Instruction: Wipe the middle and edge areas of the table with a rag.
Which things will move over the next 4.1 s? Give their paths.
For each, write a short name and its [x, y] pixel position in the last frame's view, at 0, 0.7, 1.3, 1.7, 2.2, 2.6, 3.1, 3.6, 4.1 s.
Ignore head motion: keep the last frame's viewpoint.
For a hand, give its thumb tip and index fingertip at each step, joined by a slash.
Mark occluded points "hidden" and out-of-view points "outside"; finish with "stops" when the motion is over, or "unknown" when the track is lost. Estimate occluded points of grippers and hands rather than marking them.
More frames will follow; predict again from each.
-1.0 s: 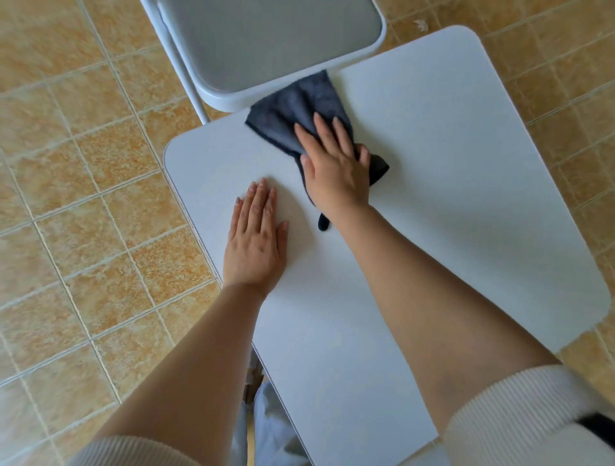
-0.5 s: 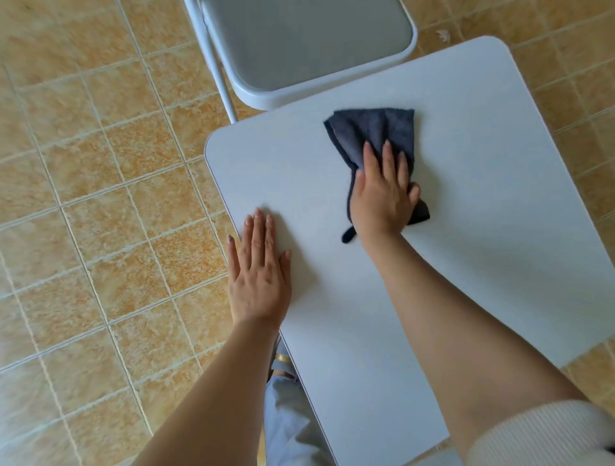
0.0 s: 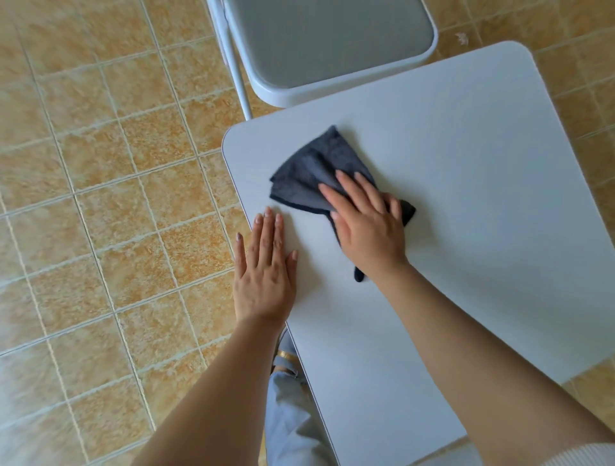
dark gray rag: [333, 187] [292, 194] [365, 250] [409, 329] [403, 300] [495, 298] [412, 294] [377, 223] [349, 336]
left hand: [288, 248]/[270, 215] [282, 278]/[261, 246] [285, 312]/[271, 277] [313, 312]/[300, 276] [332, 313]/[315, 276] [331, 311]/[315, 274] [330, 313]/[314, 277] [312, 334]/[297, 294] [318, 339]/[306, 300]
right hand: [343, 204]/[334, 181] [298, 219]/[285, 195] [347, 264]/[358, 238] [399, 345]/[404, 318] [398, 328]/[400, 301] [472, 303]/[489, 281] [410, 317]/[408, 292] [357, 246]/[365, 217] [335, 371]/[344, 334]

